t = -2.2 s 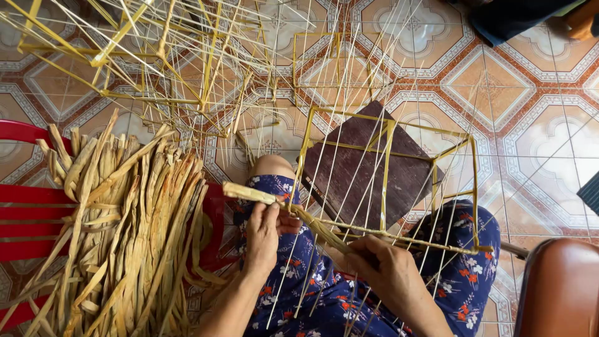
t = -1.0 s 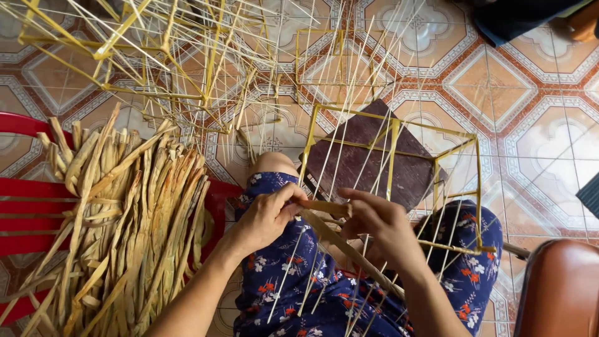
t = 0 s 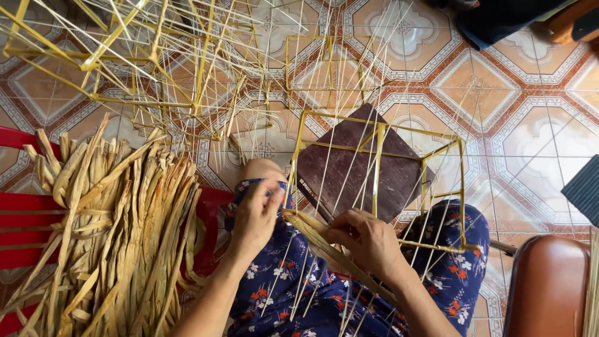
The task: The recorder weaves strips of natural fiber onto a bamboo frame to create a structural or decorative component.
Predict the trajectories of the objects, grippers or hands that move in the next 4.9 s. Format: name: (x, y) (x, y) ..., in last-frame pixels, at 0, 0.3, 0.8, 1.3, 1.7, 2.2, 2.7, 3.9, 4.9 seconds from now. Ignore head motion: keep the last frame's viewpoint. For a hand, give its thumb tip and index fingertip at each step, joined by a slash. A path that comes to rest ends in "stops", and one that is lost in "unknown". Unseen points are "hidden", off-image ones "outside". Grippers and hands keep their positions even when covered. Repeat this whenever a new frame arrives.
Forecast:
pale dried fiber strip: (320, 239) (322, 239) (320, 242) (328, 231) (335, 201) (325, 230) (334, 236) (339, 241) (324, 224)
left hand: (279, 190)/(277, 183) (291, 201)/(295, 198) (298, 221)/(294, 199) (309, 227)/(314, 219) (307, 215)/(309, 214) (315, 216)/(315, 218) (293, 198)/(293, 197) (327, 219)/(334, 217) (179, 216)/(177, 218)
right hand: (331, 235)/(334, 229) (331, 238)/(336, 232) (337, 236)/(335, 227) (356, 232)/(351, 221) (314, 224)/(323, 214) (335, 221)/(335, 190) (356, 243)/(354, 216) (333, 231)/(334, 216) (352, 226)/(347, 215)

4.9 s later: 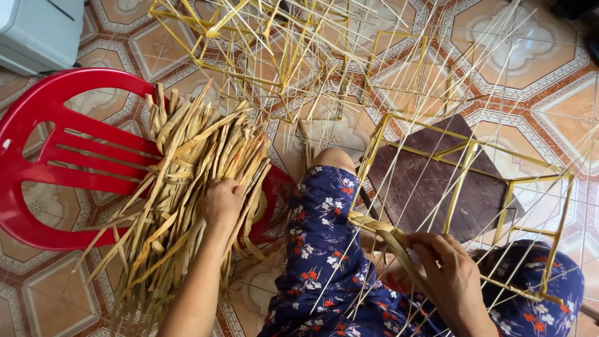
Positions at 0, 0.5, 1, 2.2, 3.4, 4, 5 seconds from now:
yellow box frame with thin bamboo ribs: (459, 198) (456, 201) (465, 205) stops
pale dried fiber strip: (393, 242) (429, 289) (431, 291) (410, 268) (456, 237) (432, 245) (483, 270)
long tan dried fiber strip: (229, 178) (461, 254) hidden (508, 288) (517, 330) (467, 311) outside
left hand: (241, 190)/(238, 191) (388, 249)/(392, 239) (404, 230)/(400, 224) (408, 232)/(406, 224) (408, 236)/(409, 234) (415, 238)/(418, 237) (431, 233)/(427, 220)
right hand: (420, 251)/(416, 238) (513, 267)/(499, 252) unknown

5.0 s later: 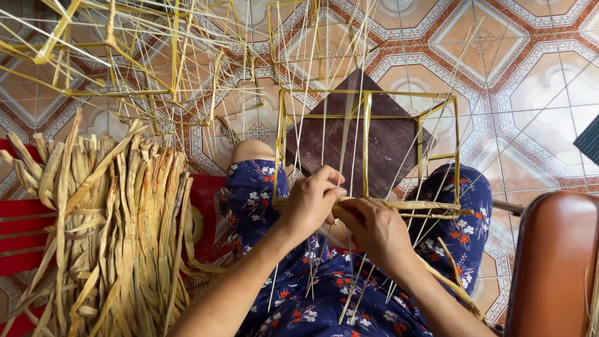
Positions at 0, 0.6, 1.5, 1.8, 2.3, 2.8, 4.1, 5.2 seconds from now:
pale dried fiber strip: (393, 204) (353, 205) (379, 233) (379, 239) (380, 243) (383, 244) (373, 175) (310, 201)
long tan dried fiber strip: (435, 273) (424, 163) (485, 158) (476, 169) (409, 211) (418, 216) (466, 238) (427, 213)
left hand: (344, 188)/(339, 177) (349, 203)/(345, 201) (345, 195)/(344, 196) (350, 200)/(355, 195) (356, 200)/(351, 196) (363, 198)/(360, 192) (354, 188)/(350, 192) (378, 215)/(382, 201)
right hand: (340, 216)/(343, 206) (364, 203)/(361, 192) (384, 167)/(375, 172) (374, 187)/(376, 177) (406, 209)/(412, 215) (430, 219)/(435, 220) (382, 166)/(376, 157) (435, 225)/(434, 209)

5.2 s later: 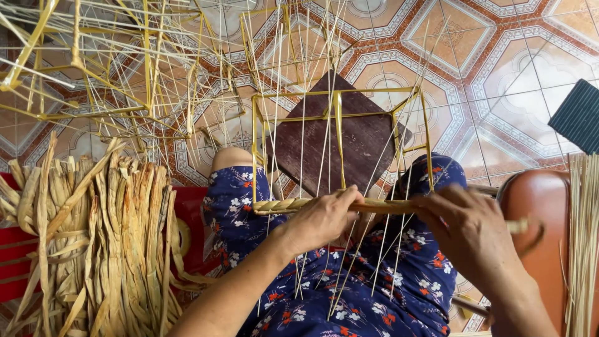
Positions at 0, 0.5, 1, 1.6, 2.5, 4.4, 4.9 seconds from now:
pale dried fiber strip: (290, 205) (373, 223) (377, 221) (371, 210) (367, 179) (326, 203) (326, 203)
long tan dried fiber strip: (402, 206) (421, 170) (447, 174) (416, 225) (381, 217) (404, 221) (404, 221)
left hand: (357, 213)/(360, 199) (350, 202)/(348, 198) (354, 196)/(360, 190) (351, 186)/(356, 190) (357, 190)/(358, 191) (139, 231)/(129, 231) (130, 229)/(123, 230)
right hand: (411, 217)/(408, 201) (371, 171)/(375, 171) (411, 166)/(401, 169) (452, 236)/(450, 230) (376, 184)/(376, 182) unknown

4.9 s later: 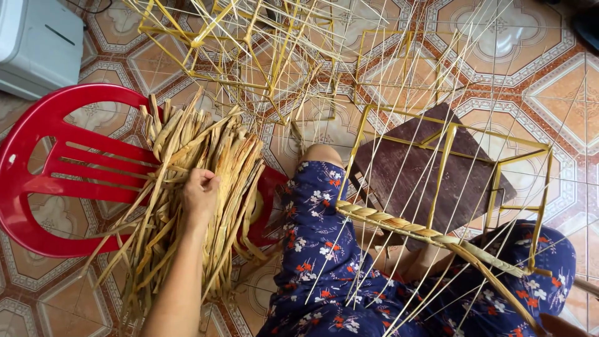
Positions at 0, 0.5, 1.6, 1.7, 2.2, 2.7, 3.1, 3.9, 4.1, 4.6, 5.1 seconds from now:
yellow box frame with thin bamboo ribs: (442, 185) (442, 185) (433, 174) (432, 174) (429, 171) (429, 172) (428, 171) (429, 172) (431, 172) (428, 172) (424, 172)
pale dried fiber strip: (407, 227) (407, 227) (471, 247) (462, 242) (371, 210) (364, 206) (369, 207) stops
long tan dried fiber strip: (491, 279) (491, 279) (489, 310) (491, 304) (489, 301) (490, 299) (465, 269) (538, 230) (541, 250) (540, 214) (542, 189)
golden dried fiber strip: (208, 183) (95, 79) outside outside (596, 331) (594, 309) (577, 289) (475, 260) (498, 296) stops
left hand: (217, 179)/(211, 178) (86, 75)/(90, 67) (450, 247)/(463, 238) (452, 231)/(462, 214) (457, 231)/(458, 226) (455, 238)/(454, 236) (459, 228)/(455, 225) (464, 233)/(461, 231) (465, 236)/(463, 234) (466, 230)/(465, 229) (457, 225)/(456, 229)

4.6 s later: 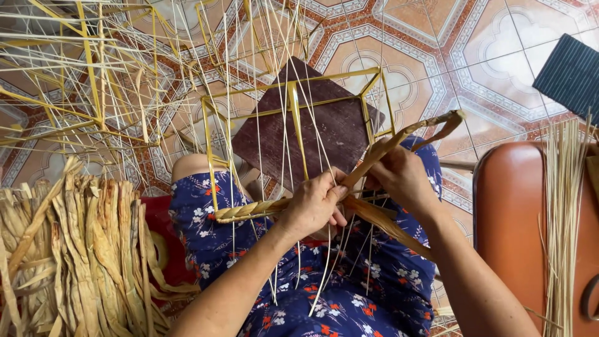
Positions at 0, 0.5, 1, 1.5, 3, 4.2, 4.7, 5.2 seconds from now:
long tan dried fiber strip: (398, 139) (386, 118) (392, 191) (382, 198) (390, 212) (381, 191) (416, 202) (414, 168)
golden dried fiber strip: (393, 230) (396, 230) (406, 253) (403, 251) (427, 155) (403, 232) (440, 225) (409, 229)
left hand: (346, 186)/(348, 183) (339, 184)/(341, 187) (357, 191)/(367, 184) (343, 179)/(342, 170) (356, 180)/(357, 182) (352, 184)/(351, 177) (373, 184)/(377, 176) (372, 184)/(372, 184)
right hand: (369, 157)/(368, 161) (406, 127)/(398, 127) (390, 134)/(379, 137) (401, 202)/(404, 203) (405, 166)/(399, 165) (393, 193)/(390, 187) (448, 213)/(438, 196) (400, 171)/(403, 160)

